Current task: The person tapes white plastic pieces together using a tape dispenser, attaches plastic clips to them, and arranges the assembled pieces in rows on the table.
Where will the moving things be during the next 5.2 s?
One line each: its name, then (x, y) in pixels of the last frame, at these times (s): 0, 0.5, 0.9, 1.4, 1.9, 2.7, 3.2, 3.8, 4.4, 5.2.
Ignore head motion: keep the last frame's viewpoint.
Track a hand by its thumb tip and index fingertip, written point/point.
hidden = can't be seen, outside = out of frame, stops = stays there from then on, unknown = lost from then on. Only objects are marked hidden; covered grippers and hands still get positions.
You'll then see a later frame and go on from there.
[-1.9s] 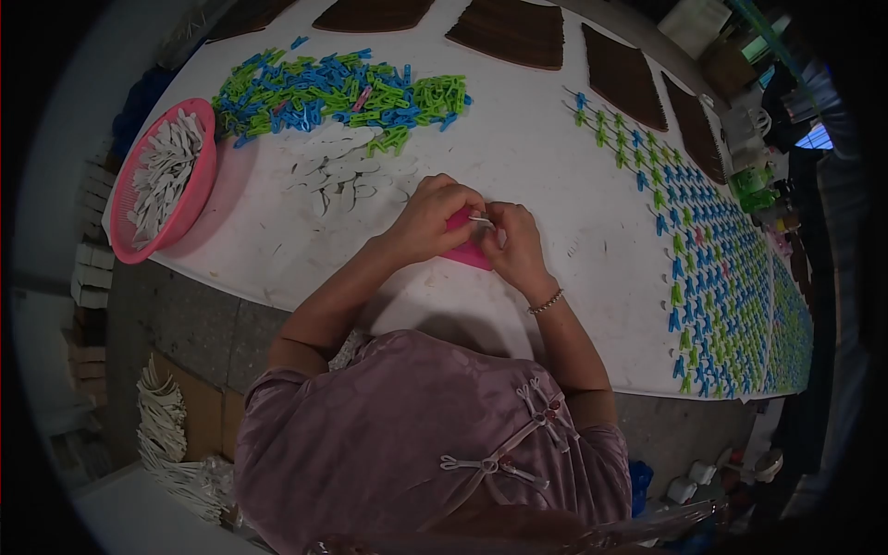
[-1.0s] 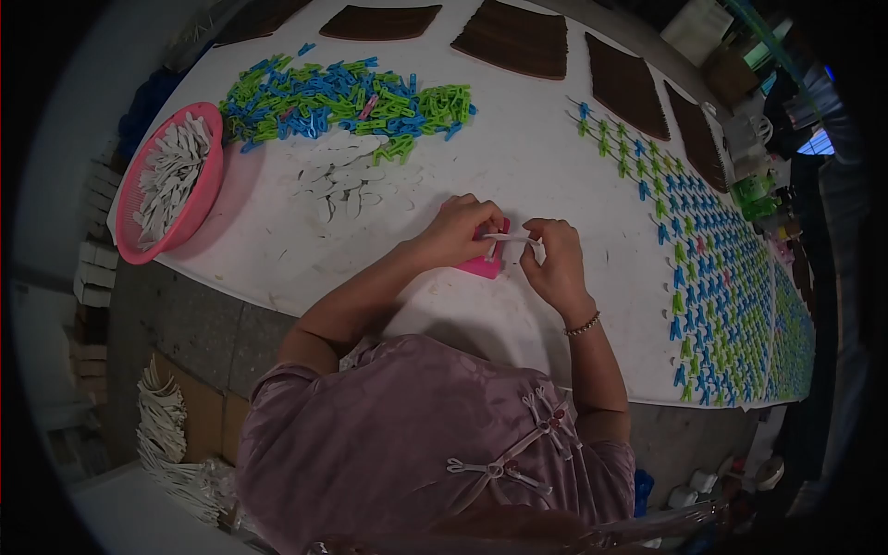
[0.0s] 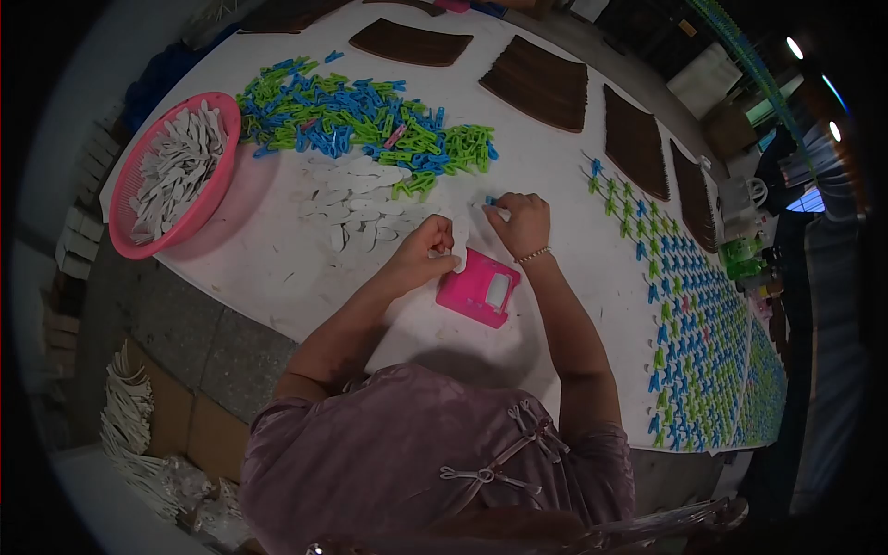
white plastic piece: (459, 247) (495, 278) (500, 285) (581, 322) (648, 400) stops
blue plastic clip: (491, 201) (521, 293) (515, 298) (589, 327) (649, 411) stops
white plastic piece: hidden hidden hidden hidden hidden (405, 227) (493, 255) (505, 276) (502, 285) (534, 284)
left hand: (457, 262)/(452, 237) (487, 299)/(492, 270) (491, 306)/(499, 275) (470, 268)/(478, 239) (413, 230)/(418, 214) (402, 231)/(409, 222) (473, 231)/(478, 218) (492, 265)/(492, 256) (479, 279)/(479, 273) (505, 293)/(504, 286)
right hand: (489, 212)/(498, 203) (533, 314)/(547, 303) (526, 320)/(541, 304) (593, 350)/(604, 345) (650, 420)/(653, 421) (653, 417)/(657, 419) (586, 329)/(595, 325) (517, 291)/(518, 282) (522, 300)/(521, 290) (534, 292)/(545, 270)

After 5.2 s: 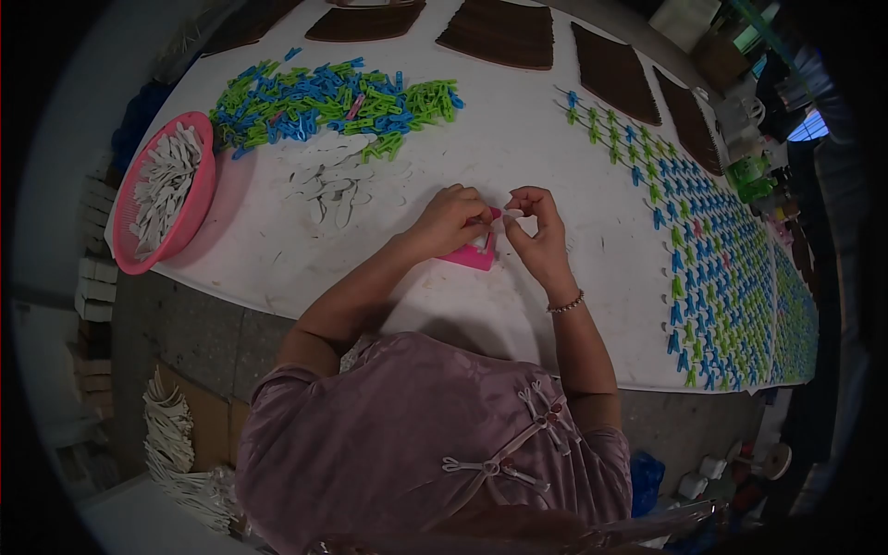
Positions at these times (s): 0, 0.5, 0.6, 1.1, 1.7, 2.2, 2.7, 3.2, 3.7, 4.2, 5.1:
white plastic piece: (509, 214) (478, 214) (474, 214) (484, 228) (494, 211) (414, 193) (420, 191) (472, 213) (498, 233) (671, 367) (681, 365)
green plastic clip: hidden hidden hidden hidden hidden (445, 123) (461, 143) (494, 226) (519, 230) (659, 360) (668, 371)
left hand: (484, 231)/(482, 223) (472, 220)/(472, 201) (468, 223)/(471, 206) (466, 228)/(467, 213) (485, 231)/(491, 213) (430, 210)/(422, 188) (424, 206)/(418, 185) (467, 237)/(467, 210) (475, 240)/(482, 203) (386, 200)/(393, 183) (383, 204)/(385, 187)
right hand: (509, 221)/(514, 195) (478, 232)/(480, 211) (480, 232)/(481, 212) (502, 240)/(502, 221) (518, 224)/(514, 197) (441, 131)/(446, 123) (470, 149)/(476, 147) (510, 241)/(524, 230) (536, 246)/(539, 240) (664, 373)/(657, 373) (674, 381)/(668, 383)

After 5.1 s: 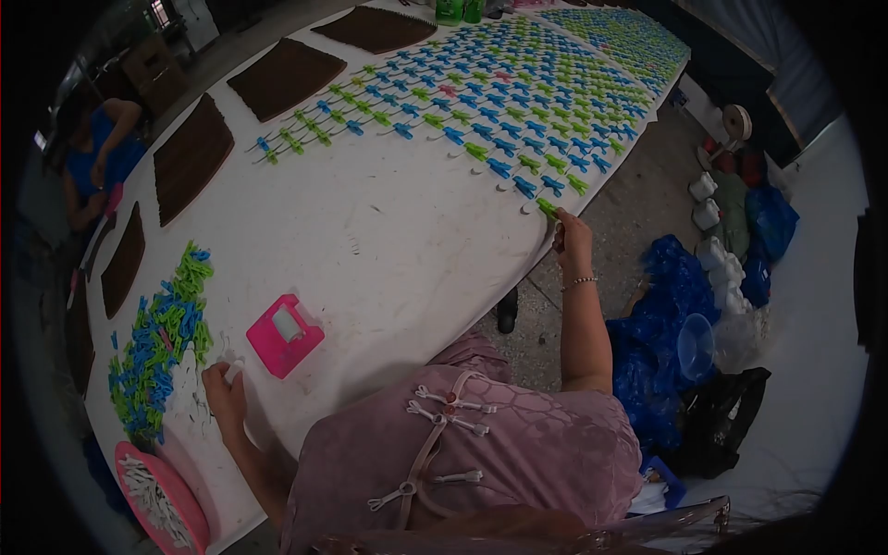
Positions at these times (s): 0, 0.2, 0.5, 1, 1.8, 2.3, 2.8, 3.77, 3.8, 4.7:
white plastic piece: (530, 207) (506, 216) stops
white plastic piece: (233, 372) (230, 374) (190, 359) (254, 329) (257, 337) (277, 324) (277, 312) (269, 331) (270, 330) (271, 314)
left hand: (236, 375)/(225, 366) (234, 376)/(225, 369) (196, 366)/(187, 359) (239, 334)/(236, 325) (243, 351)/(239, 347) (264, 341)/(259, 339) (274, 330)/(270, 329) (258, 345)/(246, 337) (260, 345)/(248, 337) (283, 327)/(269, 313)
right hand: (560, 210)/(557, 217) (562, 212)/(560, 221) (495, 199)/(497, 204) (280, 328)/(274, 319) (279, 327)/(269, 325) (293, 314)/(284, 312) (283, 303)/(265, 297) (290, 323)/(273, 314) (293, 322)/(276, 313) (281, 313)/(257, 307)

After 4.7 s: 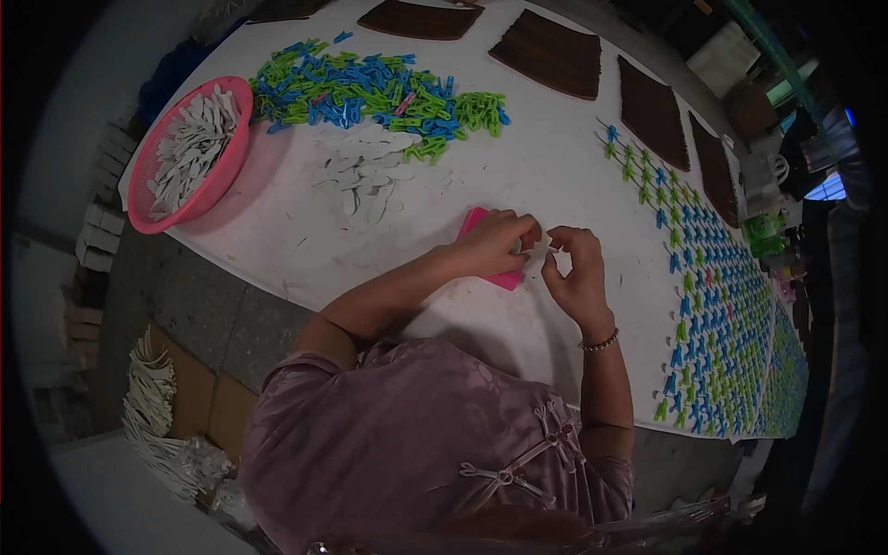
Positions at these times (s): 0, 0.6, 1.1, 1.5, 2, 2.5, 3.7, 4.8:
white plastic piece: (538, 244) (436, 194) (450, 196) (524, 239) (549, 257) (650, 276) (681, 282) (677, 274)
green plastic clip: hidden (408, 140) (508, 163) (556, 257) (563, 270) (657, 276) (685, 292) (681, 286)
white plastic piece: hidden hidden hidden hidden hidden hidden (397, 162) (513, 216)
left hand: (520, 256)/(531, 238) (459, 226)/(453, 192) (459, 228)/(454, 205) (497, 260)/(503, 230) (507, 268)/(516, 240) (498, 241)/(508, 206) (400, 191)/(408, 173) (499, 201)/(510, 183)
right hand: (551, 259)/(552, 234) (443, 165)/(431, 160) (519, 182)/(522, 174) (556, 275)/(562, 254) (545, 281)/(551, 259) (625, 280)/(633, 277) (678, 293)/(679, 299) (519, 236)/(519, 224)

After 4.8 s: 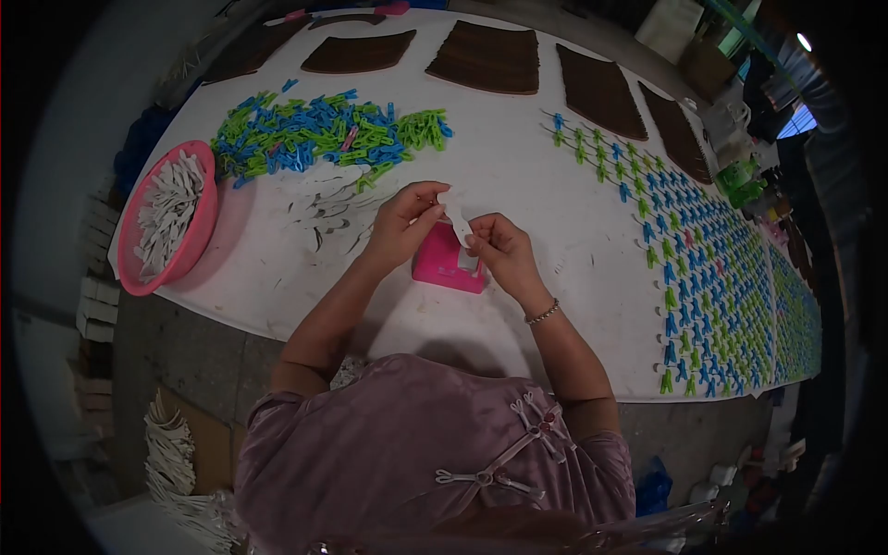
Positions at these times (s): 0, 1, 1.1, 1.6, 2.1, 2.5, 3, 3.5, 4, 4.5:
white plastic piece: (457, 221) (474, 251) (475, 250) (499, 240) (472, 240) (469, 249) (481, 251) (474, 227) (425, 213) (419, 213)
green plastic clip: hidden hidden hidden hidden hidden hidden hidden hidden (426, 124) (458, 165)
left hand: (438, 209)/(445, 190) (449, 248)/(447, 242) (449, 248)/(447, 242) (474, 253)/(473, 248) (462, 246)/(464, 229) (447, 248)/(449, 233) (456, 251)/(459, 236) (457, 243)/(456, 221) (420, 228)/(411, 208) (415, 227)/(410, 207)
right hand: (468, 239)/(466, 227) (494, 260)/(489, 250) (493, 260)/(489, 250) (501, 246)/(500, 226) (468, 251)/(470, 231) (485, 259)/(483, 240) (497, 260)/(496, 241) (497, 221)/(493, 194) (432, 132)/(436, 120) (467, 166)/(470, 161)

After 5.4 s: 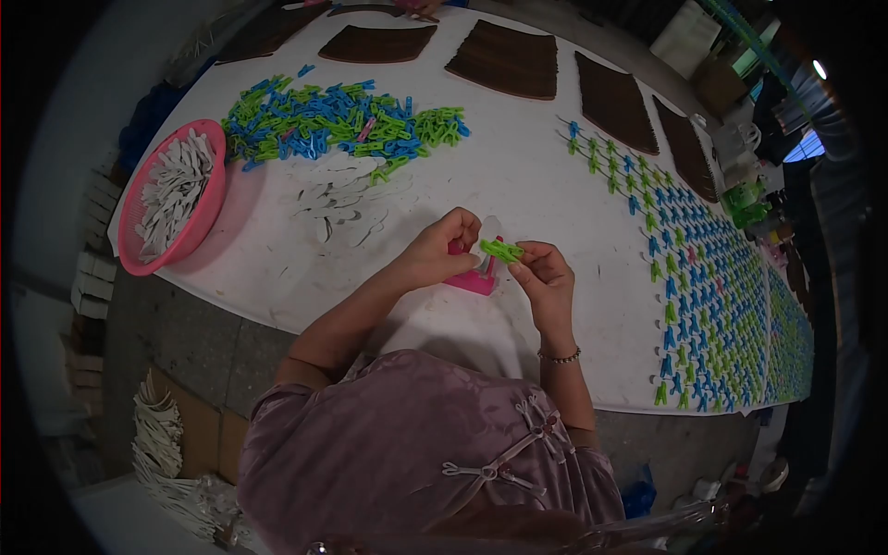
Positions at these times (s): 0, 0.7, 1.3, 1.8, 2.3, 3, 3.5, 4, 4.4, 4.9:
white plastic piece: (486, 241) (636, 287) (646, 286) stops
green plastic clip: (499, 250) (648, 289) (658, 295) stops
white plastic piece: hidden hidden (370, 225) (367, 200) (481, 229) (472, 240) (486, 249) (501, 249) (503, 237) (479, 239)
left hand: (473, 262)/(476, 235) (398, 224)/(399, 201) (363, 233)/(366, 218) (360, 213)/(360, 209) (464, 220)/(461, 211) (458, 233)/(461, 226) (464, 245)/(461, 240) (472, 250)/(470, 244) (483, 255)/(481, 247) (471, 243)/(476, 222)
right hand: (512, 263)/(518, 249) (648, 300)/(652, 301) (660, 304)/(661, 308) (663, 300)/(670, 304) (520, 247)/(520, 237) (483, 250)/(482, 240) (506, 260)/(502, 249) (517, 257)/(516, 241) (501, 249)/(506, 223) (479, 252)/(483, 233)

